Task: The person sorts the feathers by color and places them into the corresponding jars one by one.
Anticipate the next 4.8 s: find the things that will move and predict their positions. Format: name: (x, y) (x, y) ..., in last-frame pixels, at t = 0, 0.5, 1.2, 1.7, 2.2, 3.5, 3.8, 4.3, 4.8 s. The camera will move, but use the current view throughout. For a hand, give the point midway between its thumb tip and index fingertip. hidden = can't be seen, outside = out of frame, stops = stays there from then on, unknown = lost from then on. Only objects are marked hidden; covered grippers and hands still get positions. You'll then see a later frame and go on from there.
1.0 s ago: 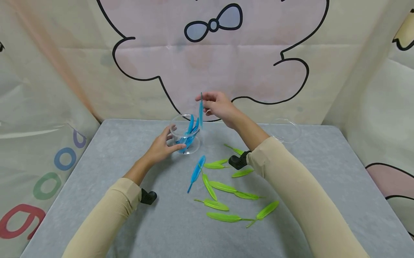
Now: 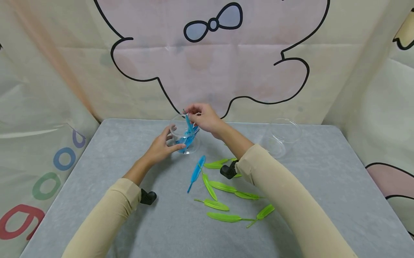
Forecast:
blue feather: (197, 171) (197, 171) (197, 171) (197, 171) (197, 171) (198, 169) (199, 164) (202, 151) (203, 144)
right hand: (188, 114) (189, 118) (211, 126) (209, 147) (206, 152) (206, 152) (206, 146) (209, 134) (211, 126)

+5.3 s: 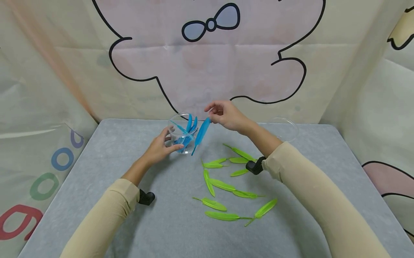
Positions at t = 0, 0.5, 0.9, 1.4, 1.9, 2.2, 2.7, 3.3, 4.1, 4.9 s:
blue feather: (202, 133) (198, 118) (197, 109) (192, 115) (189, 124) (187, 126) stops
right hand: (210, 115) (208, 99) (207, 90) (201, 96) (195, 107) (191, 111) (191, 113) (232, 111) (289, 110) (293, 127)

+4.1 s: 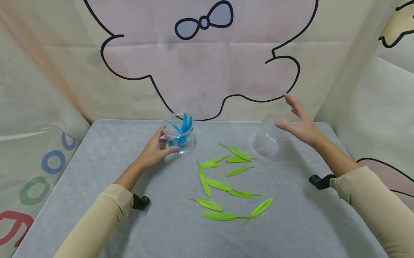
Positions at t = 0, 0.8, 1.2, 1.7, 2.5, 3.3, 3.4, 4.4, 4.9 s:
green feather: (204, 183) (204, 183) (204, 183) (204, 183) (204, 183) (206, 183) (206, 183) (207, 176) (209, 176)
left hand: (174, 136) (178, 128) (207, 155) (204, 159) (202, 158) (202, 162) (201, 162) (199, 167) (202, 171)
right hand: (284, 108) (288, 126) (282, 128) (278, 130) stops

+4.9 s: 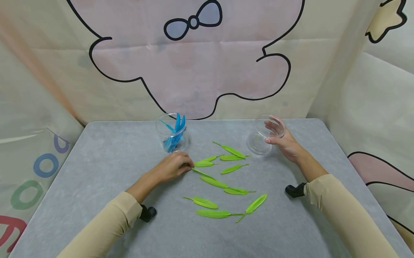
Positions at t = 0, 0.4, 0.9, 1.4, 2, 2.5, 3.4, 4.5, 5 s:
green feather: (204, 174) (213, 168) (224, 147) (240, 132) (256, 125) (262, 123) (270, 125) (261, 137) (261, 137)
left hand: (195, 169) (200, 167) (212, 155) (228, 138) (245, 129) (252, 127) (262, 126) (262, 133) (241, 168)

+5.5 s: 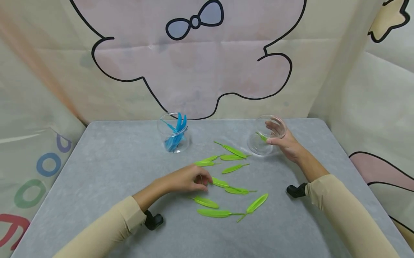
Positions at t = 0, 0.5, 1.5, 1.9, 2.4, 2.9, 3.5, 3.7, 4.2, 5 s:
green feather: (206, 202) (206, 202) (207, 203) (209, 200) (216, 189) (228, 171) (243, 149) (247, 143) (260, 127) (273, 114)
left hand: (213, 189) (205, 197) (205, 197) (207, 194) (215, 183) (231, 169) (245, 150) (249, 145) (263, 131) (271, 117)

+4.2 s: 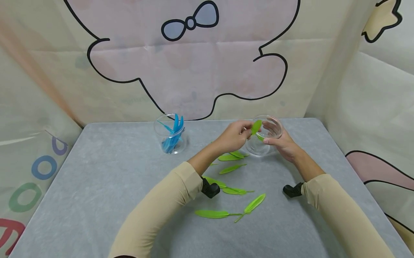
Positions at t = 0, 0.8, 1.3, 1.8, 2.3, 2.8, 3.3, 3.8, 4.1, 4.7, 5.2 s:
green feather: (256, 127) (269, 114) (276, 116) (276, 131) (271, 134) (266, 132) (261, 130) stops
left hand: (259, 131) (268, 117) (272, 118) (272, 121) (267, 122) (268, 123) (262, 133) (243, 181) (237, 197) (231, 214) (232, 213)

